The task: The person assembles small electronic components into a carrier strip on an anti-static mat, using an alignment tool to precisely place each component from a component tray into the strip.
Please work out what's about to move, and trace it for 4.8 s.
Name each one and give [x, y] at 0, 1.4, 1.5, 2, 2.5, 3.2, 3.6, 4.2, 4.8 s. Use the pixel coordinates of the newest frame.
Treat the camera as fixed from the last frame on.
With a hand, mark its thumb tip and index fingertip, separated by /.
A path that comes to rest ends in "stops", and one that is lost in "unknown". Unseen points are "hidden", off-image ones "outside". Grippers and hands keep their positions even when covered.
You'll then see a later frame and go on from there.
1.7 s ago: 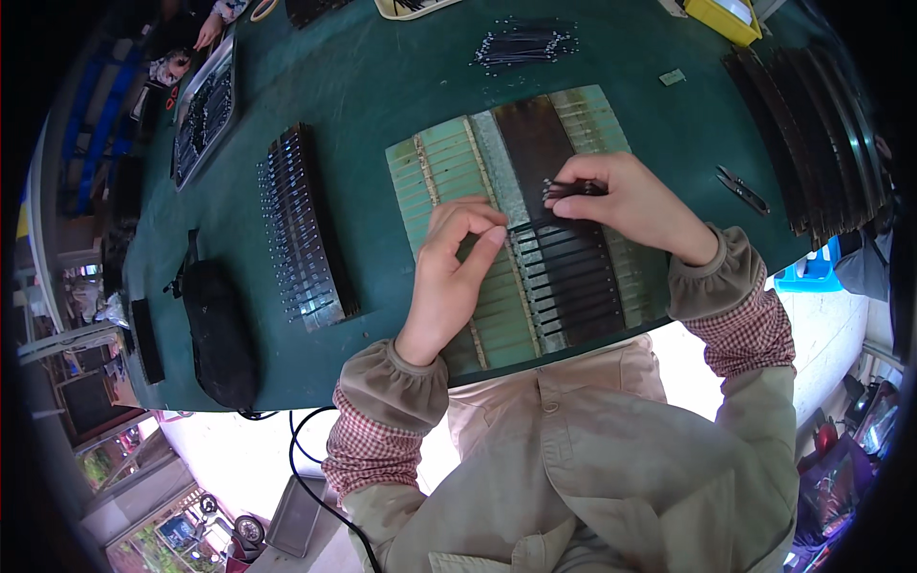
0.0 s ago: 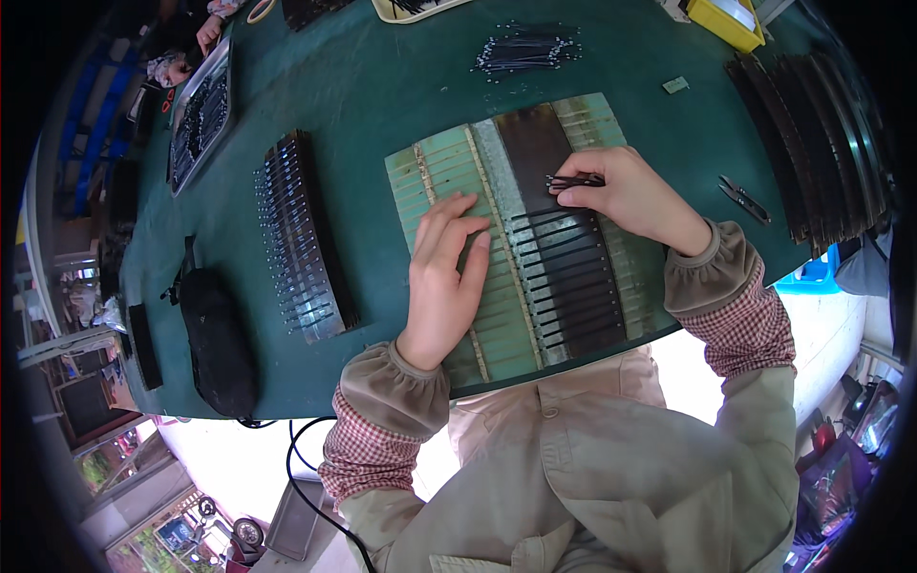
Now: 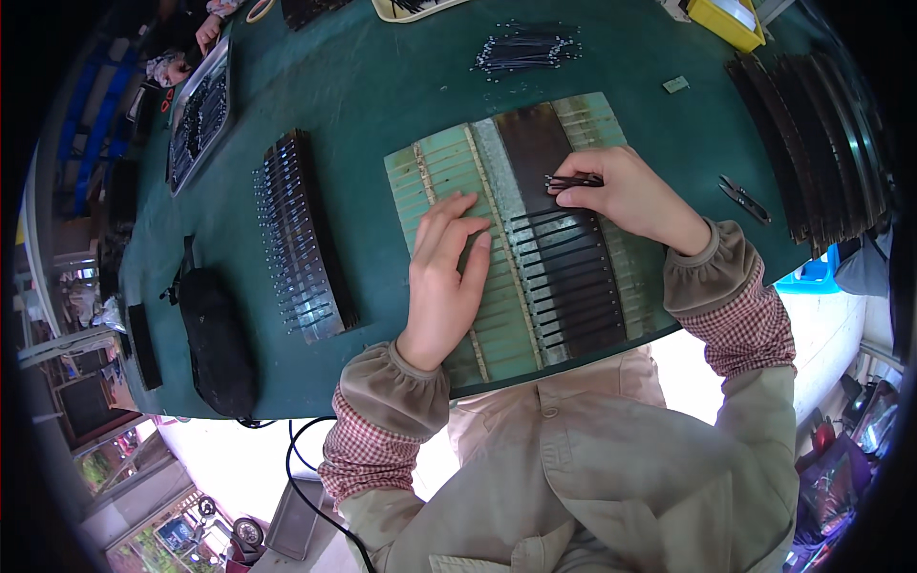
bunch of thin black wire components: [576, 180] [576, 167] [575, 168] [586, 166] [674, 147] [568, 176] [573, 157] [597, 136] [569, 155]
left hand: [483, 236]/[484, 224] [480, 224]/[479, 214] [481, 224]/[481, 213] [491, 236]/[512, 204] [488, 231]/[494, 200] [494, 222]/[491, 218] [480, 220]/[480, 207] [487, 222]/[495, 186] [487, 202]/[481, 199]
right hand: [563, 198]/[559, 182] [561, 185]/[553, 174] [559, 186]/[552, 173] [574, 172]/[573, 161] [678, 132]/[662, 137] [550, 195]/[542, 190] [553, 176]/[549, 166] [582, 148]/[570, 133] [548, 171]/[541, 166]

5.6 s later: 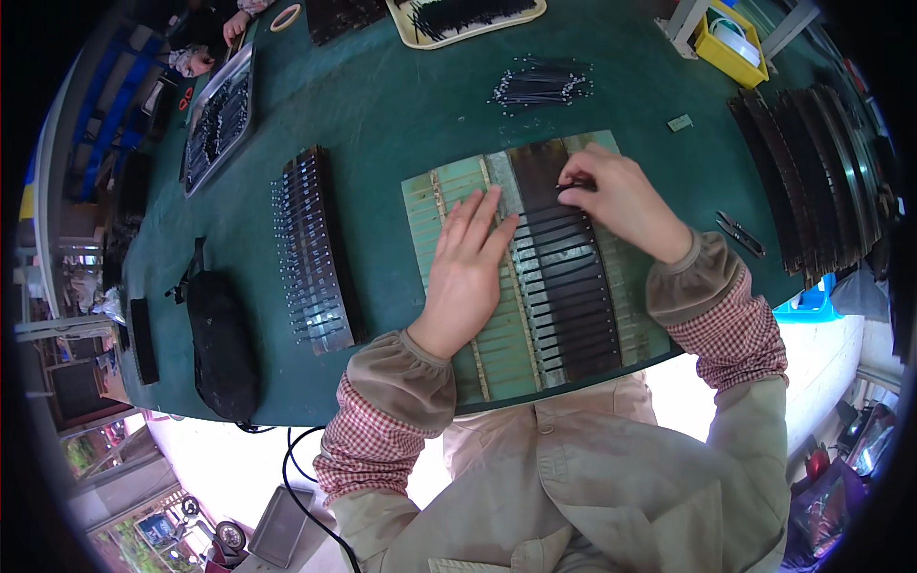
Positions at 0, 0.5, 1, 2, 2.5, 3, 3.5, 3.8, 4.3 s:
bunch of thin black wire components: [579, 183] [566, 179] [575, 172] [586, 169] [570, 176] [541, 194] [562, 157] stops
left hand: [486, 243]/[509, 214] [507, 232]/[502, 215] [480, 222]/[480, 209] [488, 236]/[511, 202] [487, 234]/[513, 200] [515, 212]/[514, 207] [481, 209]/[482, 199] [480, 212]/[490, 192] [499, 205]/[505, 188]
right hand: [568, 192]/[565, 176] [551, 202]/[542, 195] [562, 192]/[551, 185] [568, 184]/[567, 175] [560, 187]/[558, 174] [542, 210]/[531, 208] [548, 173]/[546, 166] [543, 177]/[543, 168] [557, 175]/[549, 175]

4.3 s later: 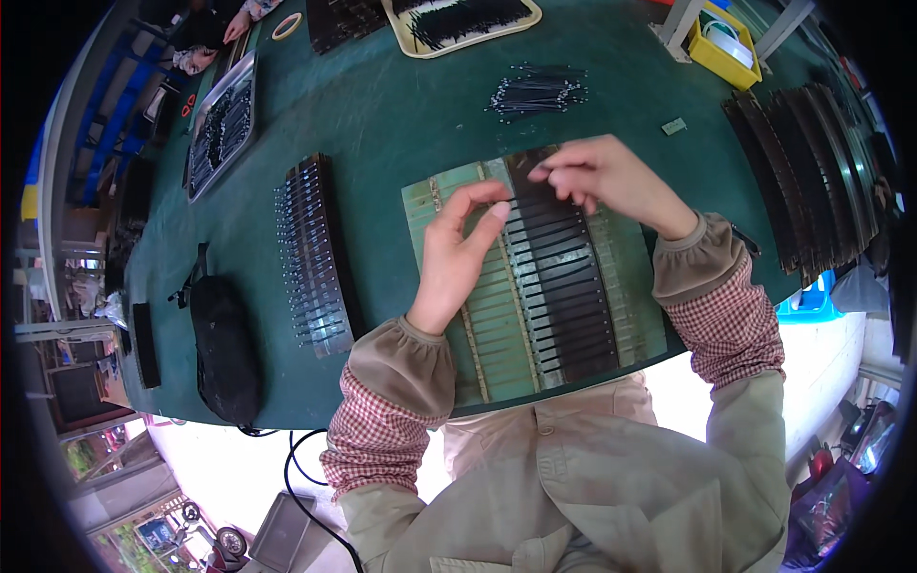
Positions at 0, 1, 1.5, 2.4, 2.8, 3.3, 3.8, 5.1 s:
left hand: [498, 210]/[504, 193] [481, 209]/[487, 193] [500, 203]/[500, 187] [478, 199]/[488, 176] [481, 203]/[492, 173] [502, 208]/[510, 176] [495, 205]/[500, 174] [479, 198]/[479, 177]
right hand: [554, 180]/[547, 180] [542, 178]/[532, 167] [558, 169]/[547, 160] [533, 167]/[530, 159] [576, 140]/[578, 133] [551, 162]/[555, 154] [555, 140]/[561, 133] [553, 97]/[549, 88]

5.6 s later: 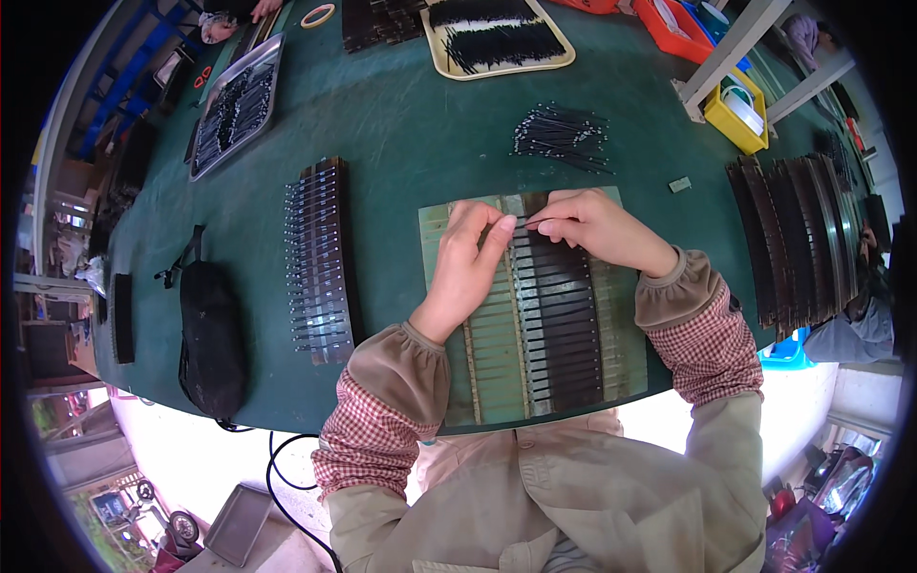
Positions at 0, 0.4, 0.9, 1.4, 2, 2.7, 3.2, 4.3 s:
green tape roll: hidden hidden hidden hidden [421, 432] [477, 472] [545, 436] [541, 451]
single thin black wire component: [527, 221] [522, 200] [521, 199] [531, 201] hidden hidden hidden hidden
left hand: [511, 223]/[500, 230] [493, 218]/[486, 219] [485, 223]/[487, 209] [486, 228]/[503, 204] [408, 450]/[396, 442] [440, 451]/[445, 450] [540, 430]/[536, 424] [551, 487]/[560, 470]
right hand: [543, 234]/[533, 225] [553, 202]/[540, 197] [551, 198]/[541, 187] [557, 192]/[557, 184] [622, 225]/[612, 222] [576, 353]/[565, 346] [564, 407]/[553, 407] [526, 184]/[526, 179]

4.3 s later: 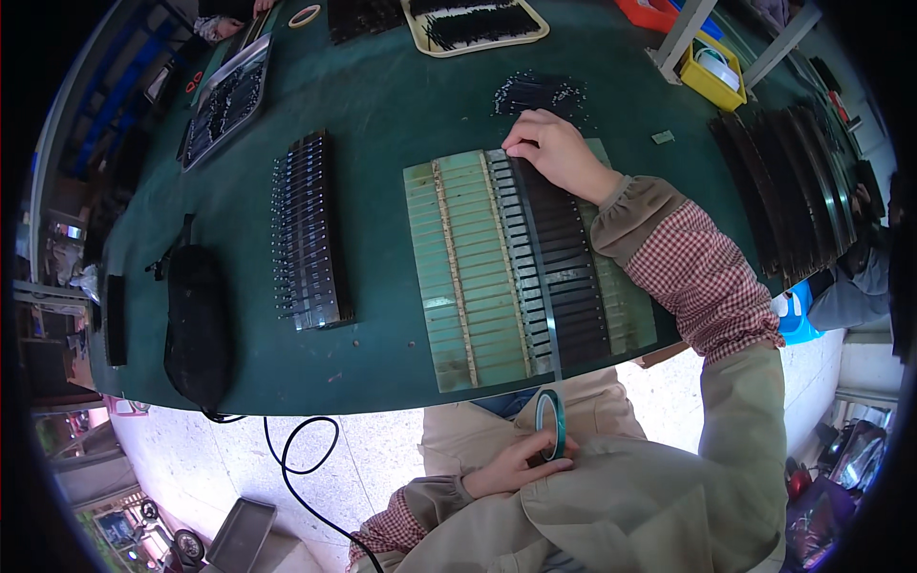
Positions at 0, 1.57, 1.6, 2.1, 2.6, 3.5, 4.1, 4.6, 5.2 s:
right hand: [511, 148]/[511, 143] [552, 202]/[526, 181] [552, 205]/[524, 185] [560, 224]/[529, 198] [560, 245]/[529, 222] [569, 279]/[536, 252] [580, 296]/[547, 271] [576, 317]/[547, 285] [586, 333]/[556, 302]

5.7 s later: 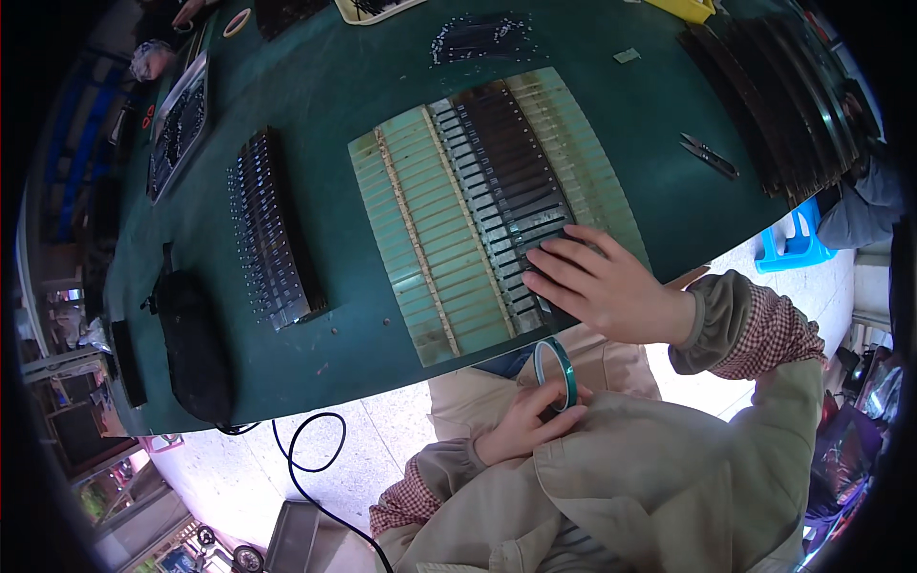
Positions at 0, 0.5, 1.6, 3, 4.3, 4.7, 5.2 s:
green tape roll: [555, 374] [553, 378] [529, 341] [543, 371] [574, 360] [570, 349] [578, 365]
black thread snips: [709, 155] [709, 155] [709, 155] [701, 146] [684, 195] [698, 193] hidden
left hand: [580, 416]/[584, 396] [576, 414]/[583, 395] [555, 386]/[558, 386] [546, 340]/[539, 334] [568, 359]/[564, 357] [580, 355]/[573, 345] [598, 400]/[603, 377]
right hand: [575, 300]/[537, 273] [580, 319]/[540, 296] [615, 492]/[576, 501] [690, 145]/[694, 131] [673, 214]/[674, 189] [593, 334]/[586, 315] [531, 28]/[528, 26]

